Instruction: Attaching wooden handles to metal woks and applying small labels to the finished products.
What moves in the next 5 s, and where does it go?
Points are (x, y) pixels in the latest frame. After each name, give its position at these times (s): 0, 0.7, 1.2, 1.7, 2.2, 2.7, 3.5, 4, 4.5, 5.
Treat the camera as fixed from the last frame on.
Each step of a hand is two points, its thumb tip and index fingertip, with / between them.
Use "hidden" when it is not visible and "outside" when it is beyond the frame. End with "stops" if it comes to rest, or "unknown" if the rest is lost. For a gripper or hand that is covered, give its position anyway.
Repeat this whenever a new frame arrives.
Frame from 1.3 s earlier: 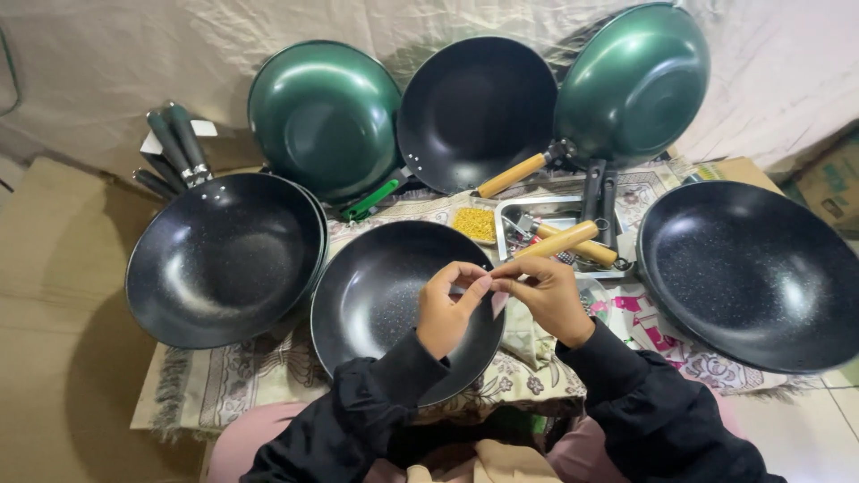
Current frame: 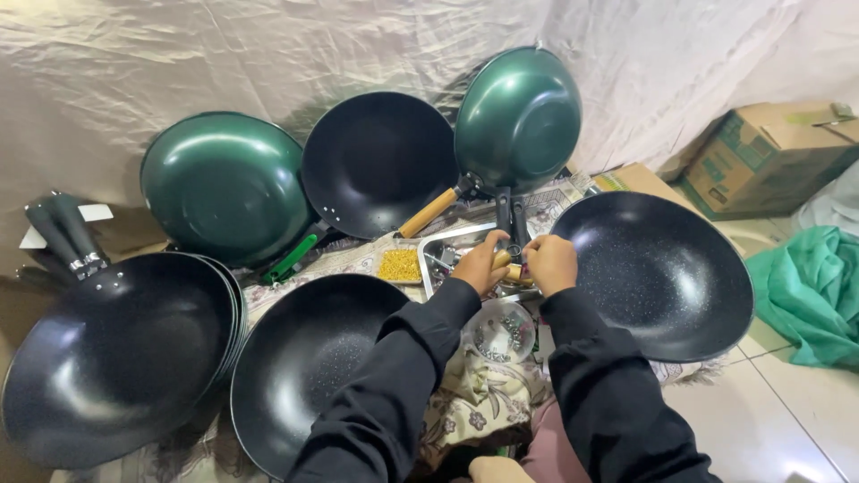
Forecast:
left hand: (507, 271)/(505, 240) (494, 267)/(492, 246) (492, 267)/(490, 247) (492, 245)/(488, 244) (491, 243)/(490, 245) (490, 245)/(490, 241) (485, 241)/(483, 241) (490, 236)/(491, 236) (492, 242)/(492, 237) (491, 242)/(489, 227)
right hand: (525, 252)/(525, 251) (501, 250)/(503, 248) (493, 253)/(492, 248) (491, 249)/(490, 247) (492, 251)/(490, 246) (492, 251)/(490, 245) (494, 248)/(495, 243) (499, 243)/(499, 229) (499, 244)/(496, 230) (497, 243)/(492, 212)

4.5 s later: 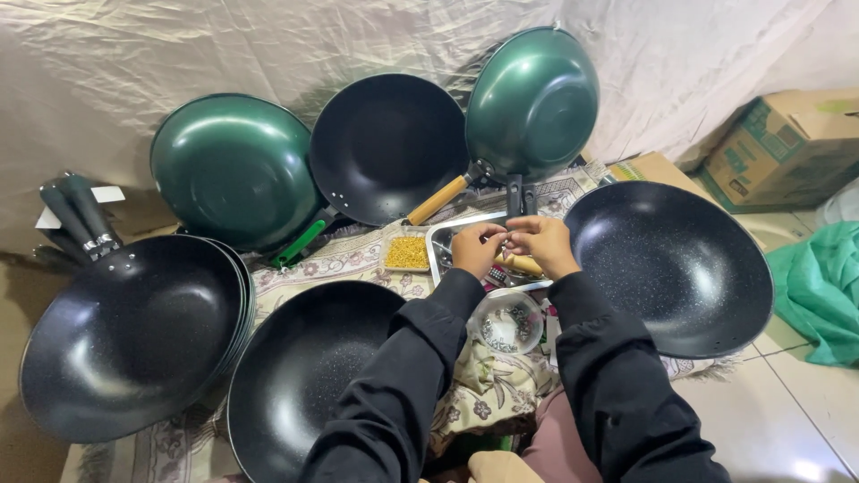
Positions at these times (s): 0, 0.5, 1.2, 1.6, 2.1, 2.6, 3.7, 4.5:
right hand: (512, 237)/(509, 222) (510, 237)/(505, 204) (509, 237)/(502, 202) (506, 239)/(502, 204) (501, 241)/(500, 232) (501, 239)/(503, 234) stops

